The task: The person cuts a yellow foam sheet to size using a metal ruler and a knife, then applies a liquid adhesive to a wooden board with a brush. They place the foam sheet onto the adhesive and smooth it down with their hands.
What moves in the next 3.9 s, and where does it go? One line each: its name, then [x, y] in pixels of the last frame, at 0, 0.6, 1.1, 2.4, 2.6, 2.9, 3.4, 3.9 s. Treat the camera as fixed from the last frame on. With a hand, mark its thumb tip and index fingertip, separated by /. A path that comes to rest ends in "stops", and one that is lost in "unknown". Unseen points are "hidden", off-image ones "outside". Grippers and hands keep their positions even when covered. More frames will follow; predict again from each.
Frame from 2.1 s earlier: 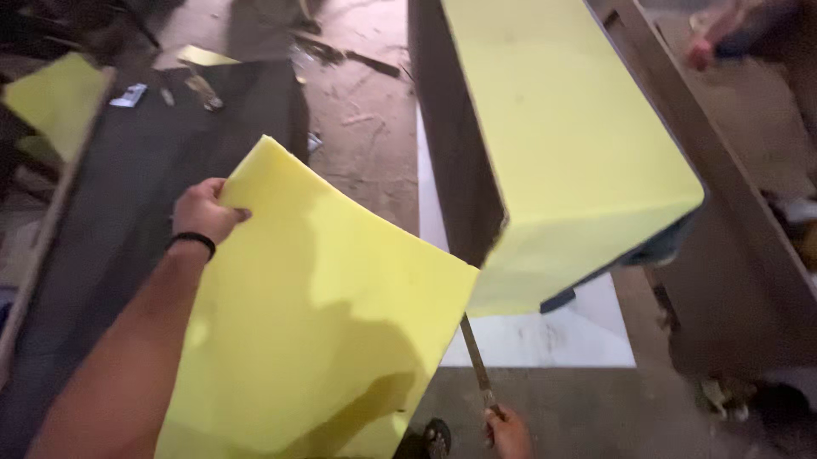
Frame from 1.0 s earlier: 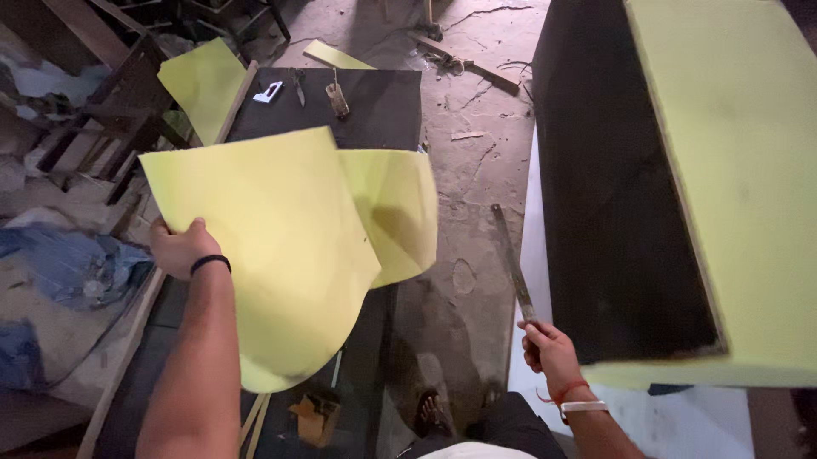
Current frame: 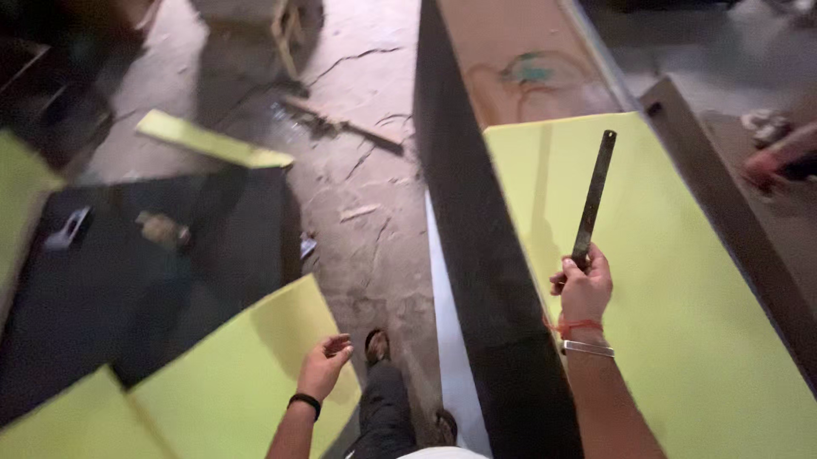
long flat metal blade: [592, 204] [620, 210] hidden [569, 230] [563, 182] [563, 166] [606, 166] [600, 172]
left hand: [353, 342]/[351, 331] [491, 211]/[498, 193] [537, 209]/[556, 178] [540, 166]/[541, 176] [556, 177]/[552, 188] [566, 162]/[563, 173] [559, 145]/[561, 155] [549, 144]/[550, 154]
right hand: [571, 263]/[581, 245] [579, 243]/[604, 232] [606, 171]/[644, 159] [537, 237]/[544, 244] [524, 186]/[532, 189] [504, 176]/[514, 181] [557, 175]/[579, 181] [551, 182]/[565, 189]

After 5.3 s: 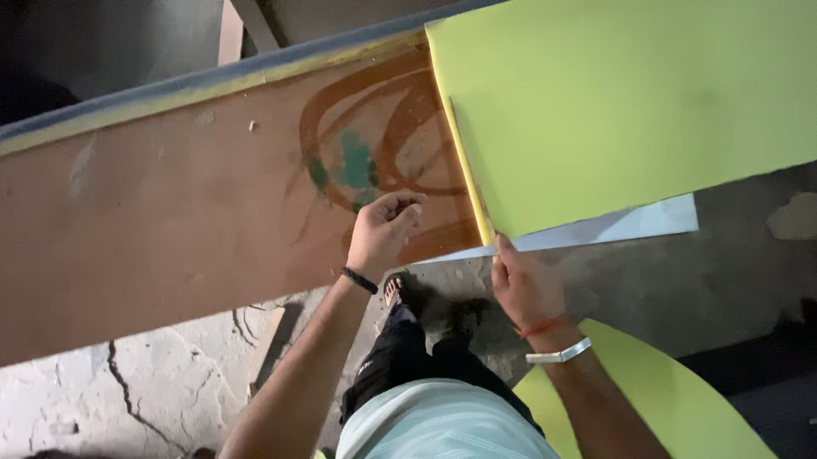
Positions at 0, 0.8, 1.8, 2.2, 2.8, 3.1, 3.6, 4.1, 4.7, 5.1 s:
long flat metal blade: [471, 176] [539, 229] [528, 144] [526, 157] [513, 155] [501, 138] [509, 76] [511, 73] [499, 75] [502, 77]
thin yellow foam strip: [460, 147] [447, 129] [448, 132] [448, 127] [372, 110] [404, 57] [443, 143] [440, 157] outside outside
left hand: [415, 208]/[421, 203] [473, 227]/[470, 224] [470, 233]/[463, 230] [474, 227]/[462, 229] [276, 163]/[268, 167] [209, 149]/[207, 152] [417, 109]/[417, 102] [435, 106]/[423, 108] outside outside
right hand: [494, 260]/[495, 236] [560, 332]/[563, 301] [542, 234]/[544, 204] [541, 242]/[543, 213] [533, 236]/[530, 207] [522, 220]/[519, 190] [512, 153]/[512, 129] [512, 151]/[514, 129] [501, 152]/[498, 132] [506, 156]/[507, 133]

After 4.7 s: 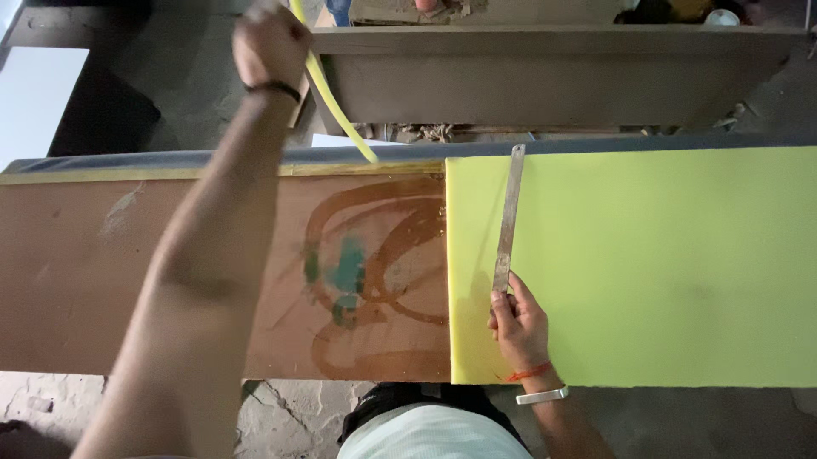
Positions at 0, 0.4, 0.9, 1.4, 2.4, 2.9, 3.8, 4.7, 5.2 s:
long flat metal blade: [508, 222] [511, 223] [522, 224] [509, 202] hidden hidden hidden hidden [286, 246]
thin yellow foam strip: [323, 89] [331, 52] hidden hidden hidden hidden hidden hidden hidden
clear plastic glue jar: hidden hidden hidden hidden outside outside outside [121, 454] [180, 294]
wooden-handled glue brush: hidden hidden hidden hidden hidden outside outside [120, 434] [231, 274]
left hand: [300, 26]/[303, 32] [346, 71]/[338, 50] [472, 200]/[464, 159] [510, 299]/[475, 255] outside outside outside [202, 418]/[100, 432] [224, 303]/[176, 246]
right hand: [494, 294]/[497, 271] [498, 297]/[506, 272] [516, 295]/[521, 272] [524, 271]/[524, 244] outside outside outside [149, 391]/[161, 384] [257, 253]/[270, 248]

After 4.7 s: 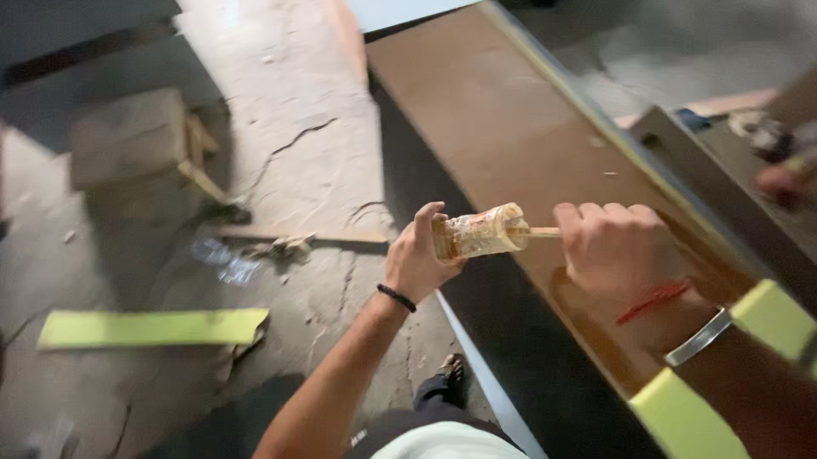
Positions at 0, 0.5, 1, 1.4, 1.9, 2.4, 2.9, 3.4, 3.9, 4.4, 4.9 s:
clear plastic glue jar: [480, 235] [581, 203] [573, 148] [555, 132] [564, 144] [556, 141] [503, 70] [462, 31] [440, 17] [466, 41] [510, 94]
wooden-handled glue brush: [530, 232] [623, 227] [589, 272] [628, 272] [646, 319] [644, 284] [570, 188] [515, 113] [510, 124] [573, 224] [635, 289]
left hand: [460, 261]/[436, 206] [536, 225]/[561, 173] [534, 181]/[552, 150] [519, 166]/[534, 138] [521, 173]/[542, 147] [513, 169]/[531, 140] [472, 108]/[489, 83] [439, 72]/[454, 49] [423, 60]/[435, 39] [443, 80]/[462, 60] [477, 127]/[500, 105]
right hand: [564, 232]/[576, 237] [663, 237]/[661, 242] [575, 317]/[583, 313] [592, 288]/[602, 288] [639, 371]/[650, 369] [630, 326]/[646, 326] [554, 223]/[562, 217] [503, 152]/[509, 142] [507, 155]/[508, 153] [530, 236]/[533, 233] [597, 310]/[598, 307]

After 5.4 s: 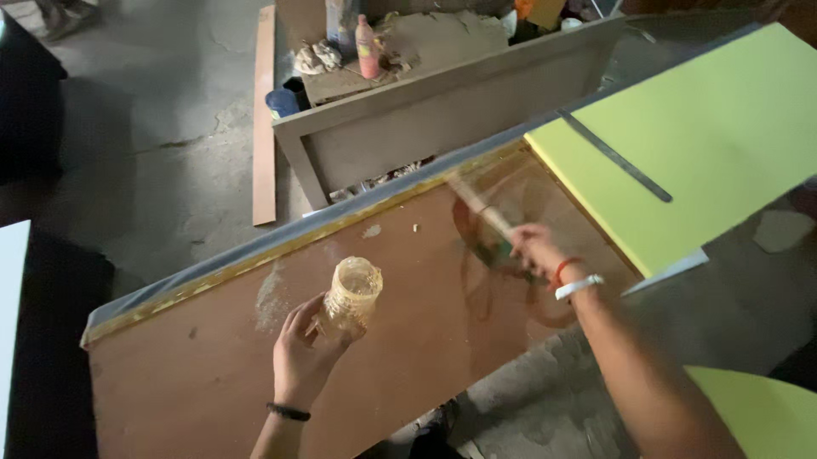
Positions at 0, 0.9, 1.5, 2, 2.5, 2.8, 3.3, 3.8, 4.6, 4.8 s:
clear plastic glue jar: [350, 297] [400, 299] [221, 296] [87, 356] [49, 379] [32, 419] outside [132, 437] [311, 440] [319, 412]
wooden-handled glue brush: [483, 209] [453, 310] [431, 239] [219, 307] [204, 337] [231, 393] outside [386, 425] outside [417, 442]
left hand: [354, 333]/[323, 296] [375, 322]/[366, 280] [230, 332]/[197, 311] [107, 387]/[70, 369] [72, 414]/[37, 397] [61, 452]/[17, 438] outside outside/[111, 451] outside/[271, 418] [293, 437]/[277, 397]
right hand: [530, 229]/[523, 232] [495, 316]/[482, 316] [439, 264]/[435, 266] [267, 324]/[261, 317] [266, 356]/[264, 357] [293, 409]/[293, 406] outside outside outside outside

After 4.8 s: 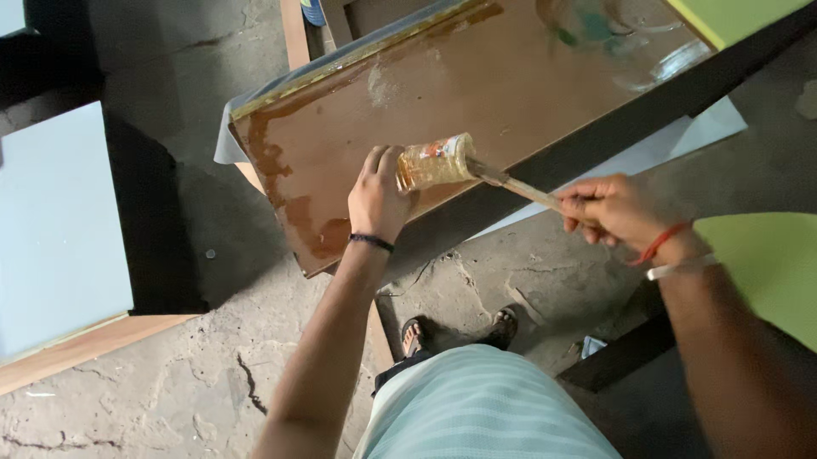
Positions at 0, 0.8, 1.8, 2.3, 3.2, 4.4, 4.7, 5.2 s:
clear plastic glue jar: [435, 163] [391, 152] [410, 162] [455, 149] [524, 97] [441, 56] [458, 64] [456, 84]
wooden-handled glue brush: [517, 187] [524, 196] [597, 157] [668, 106] [569, 86] [552, 124] [618, 93] outside
left hand: [413, 190]/[400, 151] [401, 186]/[364, 159] [415, 193]/[383, 165] [466, 184]/[429, 158] [498, 119]/[490, 76] [454, 88]/[417, 70] [471, 95]/[433, 76] [468, 117]/[434, 95]
right hand: [571, 204]/[556, 205] [564, 233]/[556, 229] [608, 207]/[606, 203] [694, 142]/[694, 136] [618, 76]/[600, 73] [615, 139]/[613, 131] [667, 119]/[664, 113] [625, 14]/[620, 18]

